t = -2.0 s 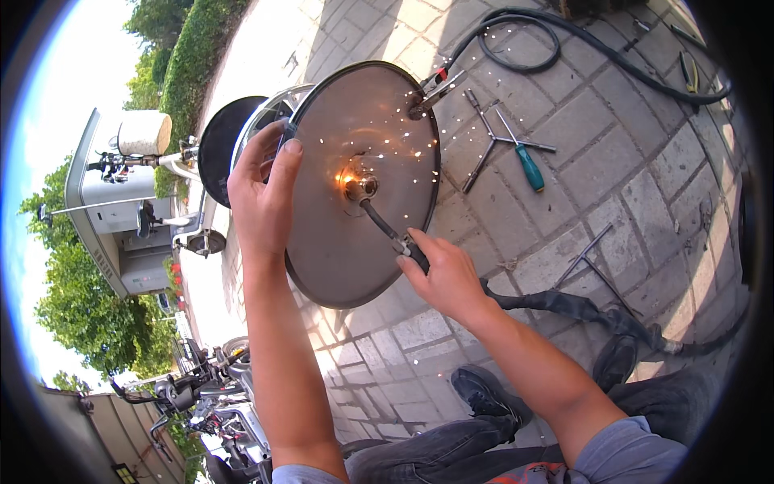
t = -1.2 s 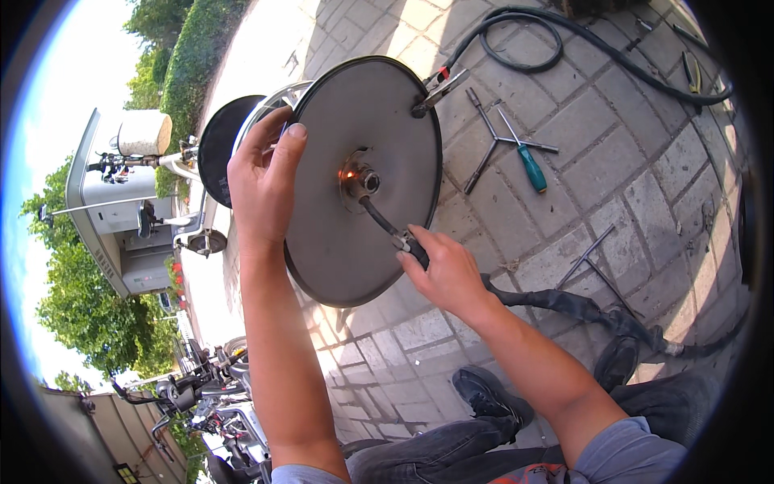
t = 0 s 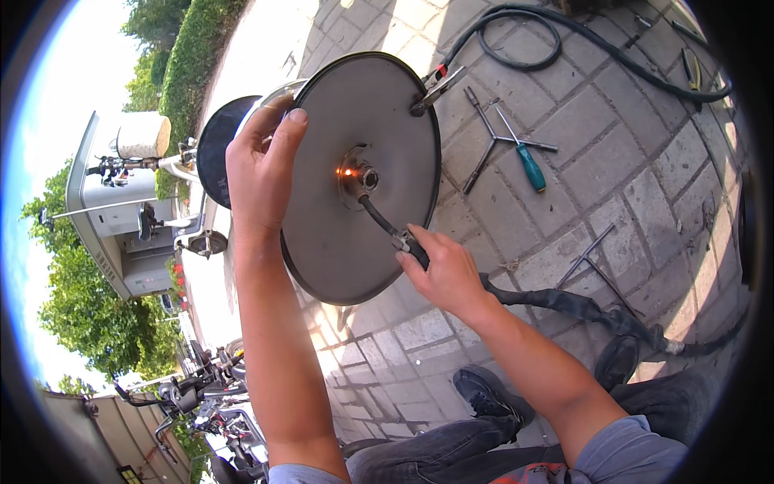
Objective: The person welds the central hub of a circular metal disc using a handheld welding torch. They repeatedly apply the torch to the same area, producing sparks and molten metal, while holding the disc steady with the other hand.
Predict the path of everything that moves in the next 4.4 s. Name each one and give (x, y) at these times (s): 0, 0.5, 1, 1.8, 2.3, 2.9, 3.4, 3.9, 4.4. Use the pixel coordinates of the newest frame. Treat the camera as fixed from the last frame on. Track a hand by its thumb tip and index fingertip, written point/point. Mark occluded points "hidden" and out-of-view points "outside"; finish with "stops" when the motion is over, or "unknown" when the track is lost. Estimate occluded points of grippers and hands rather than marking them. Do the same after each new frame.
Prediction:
left hand: (299, 113)/(290, 100) (300, 110)/(289, 98) (302, 105)/(292, 94) (303, 104)/(292, 92) (303, 102)/(293, 91) stops

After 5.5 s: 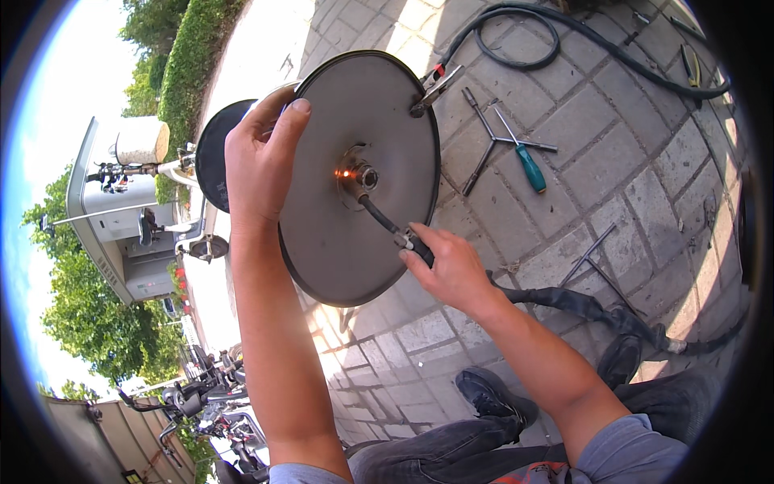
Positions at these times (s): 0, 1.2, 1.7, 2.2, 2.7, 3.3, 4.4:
welding torch: (399, 232) (400, 234) (399, 231) (423, 255) (467, 220) (423, 259) (393, 242)
bar stool with round metal disc base: (345, 178) (346, 176) (346, 175) (350, 175) (341, 181) (338, 193) (332, 195)
left hand: (303, 101)/(291, 90) (306, 95)/(293, 89) (306, 94)/(289, 87) (208, 184)/(210, 158) (348, 290)/(348, 290) (327, 285)/(322, 278) (276, 221)/(285, 196)
right hand: (406, 256)/(417, 229) (407, 259)/(418, 231) (407, 253)/(415, 224) (432, 284)/(439, 254) (466, 253)/(472, 231) (435, 290)/(442, 258) (399, 266)/(412, 235)

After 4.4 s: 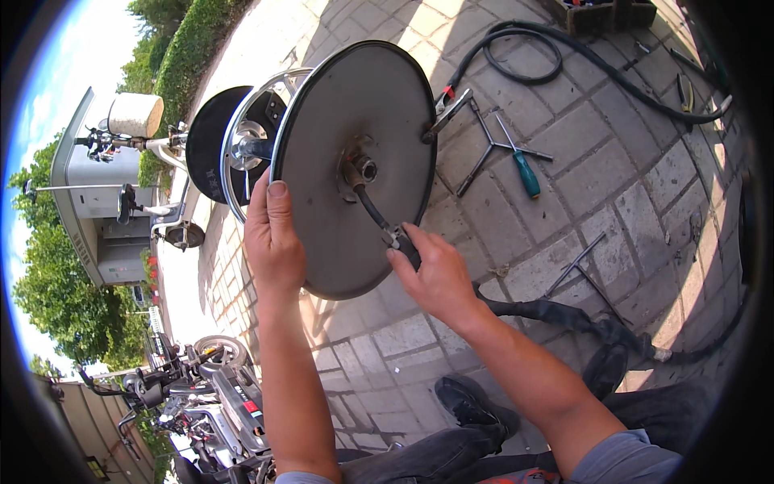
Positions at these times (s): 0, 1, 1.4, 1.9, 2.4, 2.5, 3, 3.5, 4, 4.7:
welding torch: (388, 230) (388, 231) (392, 248) (390, 229) (389, 236) (390, 244) (390, 230) (391, 238) (393, 230) (393, 243)
right hand: (392, 255)/(407, 226) (395, 256)/(409, 228) (398, 274)/(412, 245) (396, 254)/(409, 225) (397, 262)/(409, 234) (398, 270)/(409, 241) (396, 254)/(409, 227) (399, 263)/(411, 234) (398, 253)/(410, 225) (401, 268)/(413, 238)

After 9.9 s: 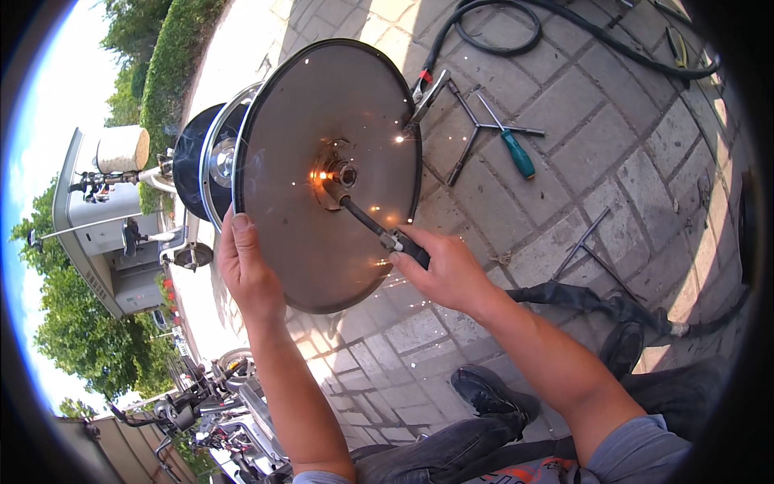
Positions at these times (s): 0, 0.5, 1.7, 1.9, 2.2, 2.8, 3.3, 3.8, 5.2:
welding torch: (385, 235) (382, 227) (388, 243) (387, 276) (395, 286) (406, 245) (406, 245) (406, 245) (427, 229)
bar stool with round metal disc base: (316, 174) (316, 173) (315, 173) (314, 173) (309, 186) (300, 184) (294, 180) (302, 174) (313, 169)
metal ground clamp with cable: (424, 98) (424, 98) (424, 98) (424, 98) (424, 98) (424, 98) (424, 100) (365, 38) (407, 52)
left hand: (234, 216)/(257, 199) (235, 215)/(259, 197) (237, 214)/(258, 195) (239, 210)/(260, 192) (251, 247)/(263, 220) (263, 275)/(276, 246) (265, 282)/(279, 253) (264, 244)/(276, 220) (320, 268)/(313, 260)
right hand: (395, 259)/(402, 232) (393, 251)/(400, 226) (402, 268)/(407, 236) (404, 305)/(411, 264) (430, 286)/(434, 254) (458, 96)/(417, 78) (446, 75)/(429, 74) outside/(376, 1) (465, 294)/(466, 280)

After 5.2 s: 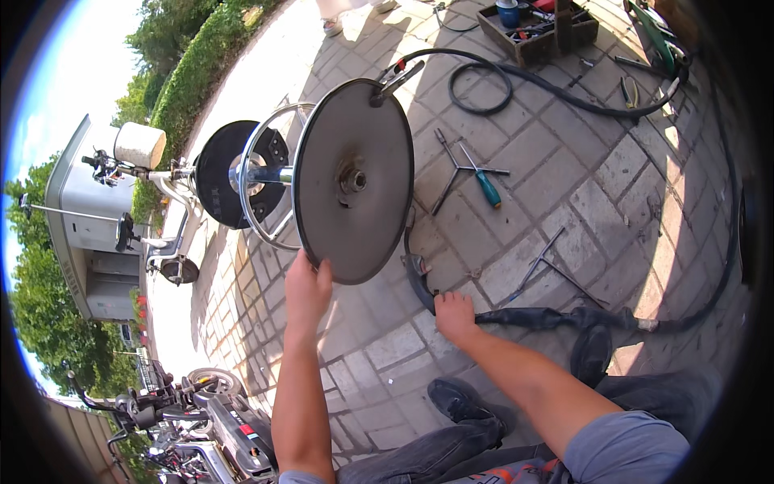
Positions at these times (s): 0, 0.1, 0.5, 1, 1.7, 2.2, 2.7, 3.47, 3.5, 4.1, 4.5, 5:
welding torch: (410, 258) (409, 256) (417, 264) (390, 256) (413, 268) (381, 267) (375, 264) (373, 264) (373, 263) (372, 263) (373, 263) (378, 276)
bar stool with round metal disc base: (333, 180) (333, 187) (336, 203) (331, 206) (340, 185) stops
left hand: (326, 258)/(320, 253) (320, 263)/(315, 258) (320, 275)/(315, 267) (327, 252)/(283, 216) (287, 184)/(295, 179) (280, 201)/(297, 200) (274, 202)/(299, 206) stops
right hand: (441, 315)/(442, 303) (445, 322)/(446, 307) (422, 311)/(435, 285) (406, 310)/(428, 285) (413, 282)/(419, 281) (391, 273)/(401, 278) (383, 269)/(394, 273) (379, 272)/(393, 278) (379, 271)/(392, 278) (378, 272)/(391, 277) (379, 272)/(389, 273) (384, 285)/(394, 264)

